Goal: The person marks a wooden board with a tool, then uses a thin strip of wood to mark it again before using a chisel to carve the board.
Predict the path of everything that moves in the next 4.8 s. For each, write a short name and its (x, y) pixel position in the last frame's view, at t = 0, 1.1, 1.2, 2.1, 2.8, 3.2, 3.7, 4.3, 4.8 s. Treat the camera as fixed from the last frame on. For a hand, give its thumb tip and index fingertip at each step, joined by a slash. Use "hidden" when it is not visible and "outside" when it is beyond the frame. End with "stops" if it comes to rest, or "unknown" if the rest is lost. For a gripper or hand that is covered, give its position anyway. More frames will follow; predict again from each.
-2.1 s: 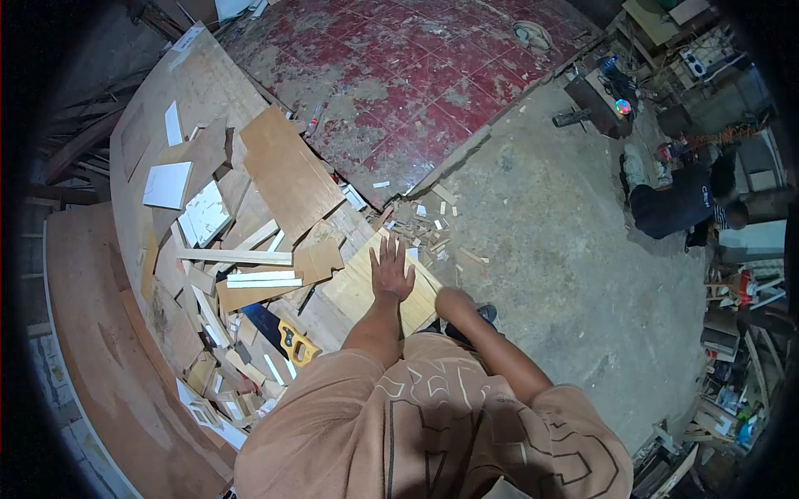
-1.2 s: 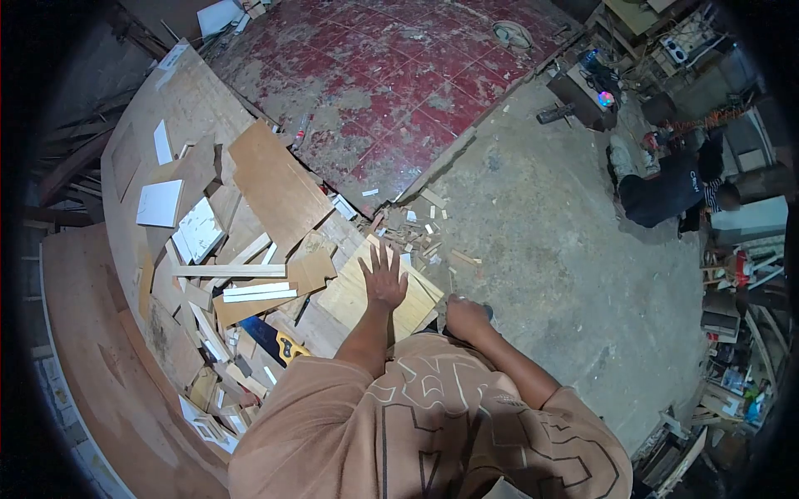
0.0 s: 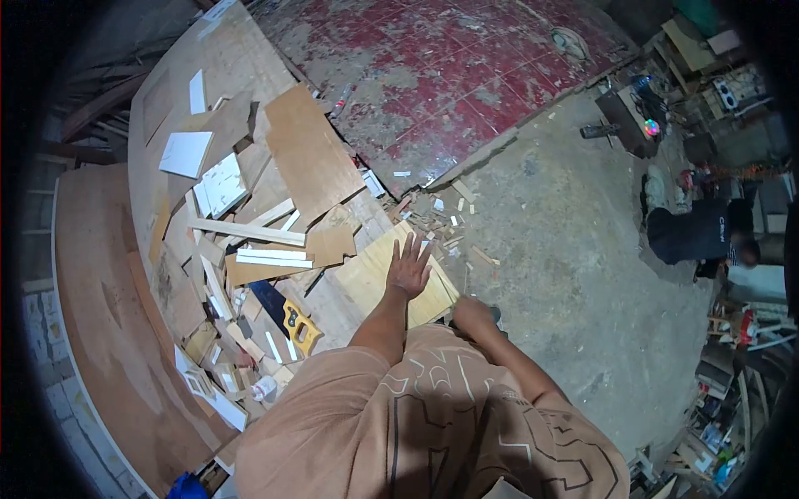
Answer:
small thin-bladed cutting tool: (453, 302) (446, 293) (456, 308) (444, 285) stops
right hand: (460, 314)/(461, 312) (453, 304)/(455, 303) (464, 321)/(466, 319) (450, 297)/(451, 298) (467, 327)/(468, 324) (445, 288)/(446, 289) (447, 299)/(448, 299) stops

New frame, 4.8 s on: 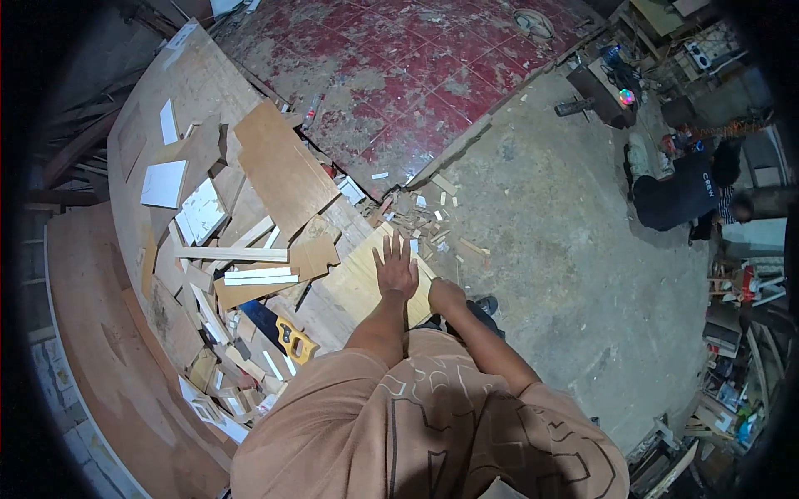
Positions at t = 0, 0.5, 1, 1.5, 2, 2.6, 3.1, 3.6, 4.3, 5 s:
small thin-bladed cutting tool: (432, 281) (434, 285) (437, 290) (443, 299) (457, 309) (459, 310) (442, 305) (432, 281) (445, 298) (464, 326)
right hand: (437, 293)/(439, 293) (437, 298)/(441, 295) (441, 302)/(443, 303) (450, 316)/(451, 315) (462, 317)/(463, 317) (464, 326)/(467, 316) (454, 311)/(456, 310) (438, 291)/(439, 291) (448, 306)/(452, 305) (467, 326)/(469, 326)

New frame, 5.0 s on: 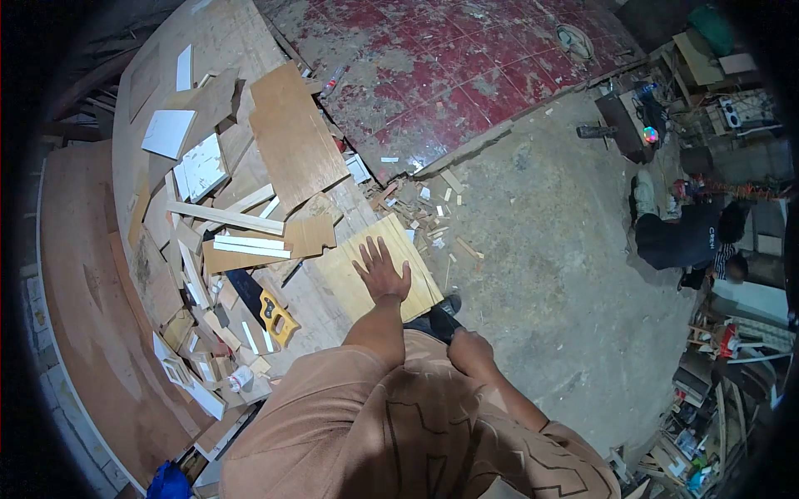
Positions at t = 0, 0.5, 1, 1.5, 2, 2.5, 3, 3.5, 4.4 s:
pale square plywood board: (380, 269) (381, 270) (382, 270) (381, 274) (396, 273) (384, 273) stops
small thin-bladed cutting tool: (452, 333) (453, 333) (455, 333) (444, 327) (450, 310) (436, 293) (434, 291) (432, 291) (447, 319)
right hand: (455, 335)/(456, 334) (458, 334)/(458, 333) (462, 340)/(461, 339) (456, 334)/(456, 331) (455, 319)/(455, 315) (443, 306)/(443, 303) (439, 304)/(441, 301) (436, 301)/(437, 300) (455, 327)/(454, 327)

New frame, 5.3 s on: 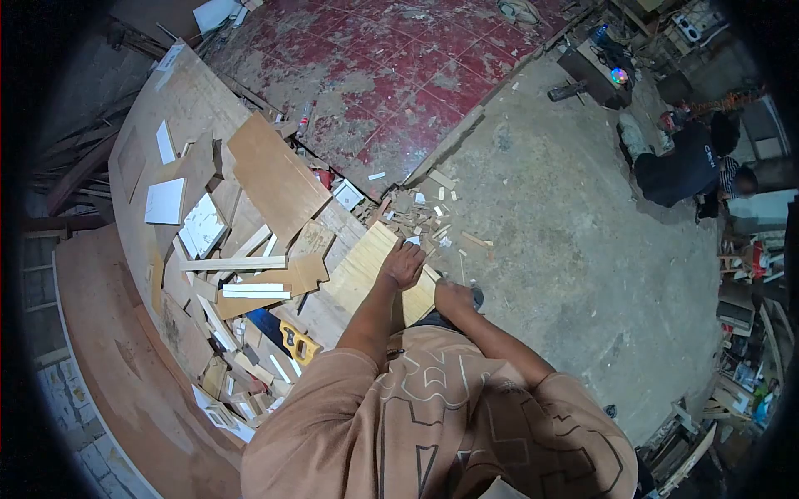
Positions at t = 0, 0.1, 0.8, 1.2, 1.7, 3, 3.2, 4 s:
small thin-bladed cutting tool: (436, 282) (444, 293) (441, 296) (441, 292) (431, 279) (454, 306) (431, 279) (457, 307)
right hand: (443, 291)/(444, 293) (453, 304)/(454, 307) (449, 315)/(451, 315) (450, 301)/(451, 300) (436, 291)/(437, 290) (461, 314)/(463, 316) (436, 289)/(439, 291) (463, 315)/(465, 317)

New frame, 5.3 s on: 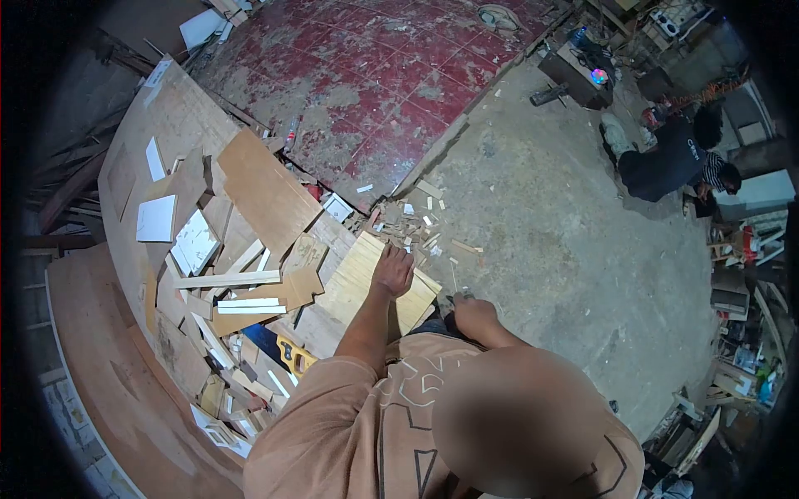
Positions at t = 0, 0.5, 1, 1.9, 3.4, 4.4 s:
small thin-bladed cutting tool: (449, 299) (431, 286) (425, 283) (432, 292) (453, 306) (450, 306)
right hand: (459, 308)/(461, 306) (437, 295)/(439, 293) (431, 290)/(432, 291) (438, 303)/(441, 302) (461, 318)/(464, 319) (456, 312)/(458, 313)

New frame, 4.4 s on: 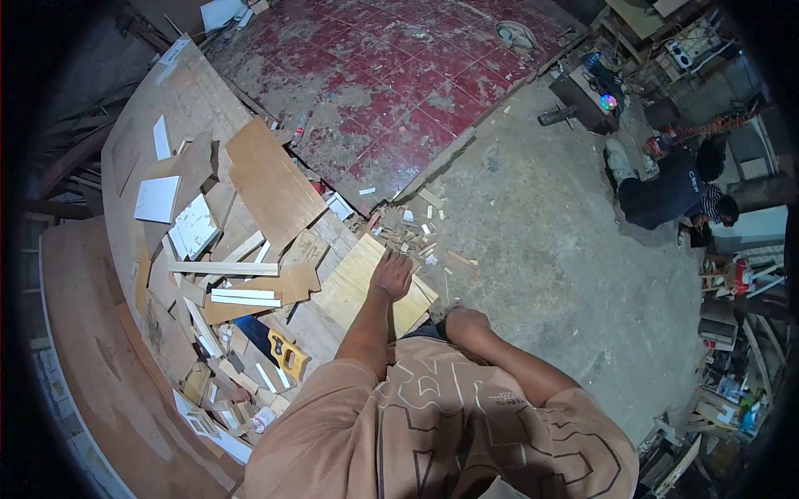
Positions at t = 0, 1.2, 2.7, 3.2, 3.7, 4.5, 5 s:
small thin-bladed cutting tool: (446, 314) (443, 309) (446, 318) (432, 307) (430, 303) (451, 314) (452, 322)
right hand: (451, 321)/(453, 322) (450, 320)/(452, 319) (455, 330)/(457, 330) (442, 318)/(443, 317) (437, 313)/(438, 312) (458, 328)/(459, 326) (458, 334)/(459, 333)

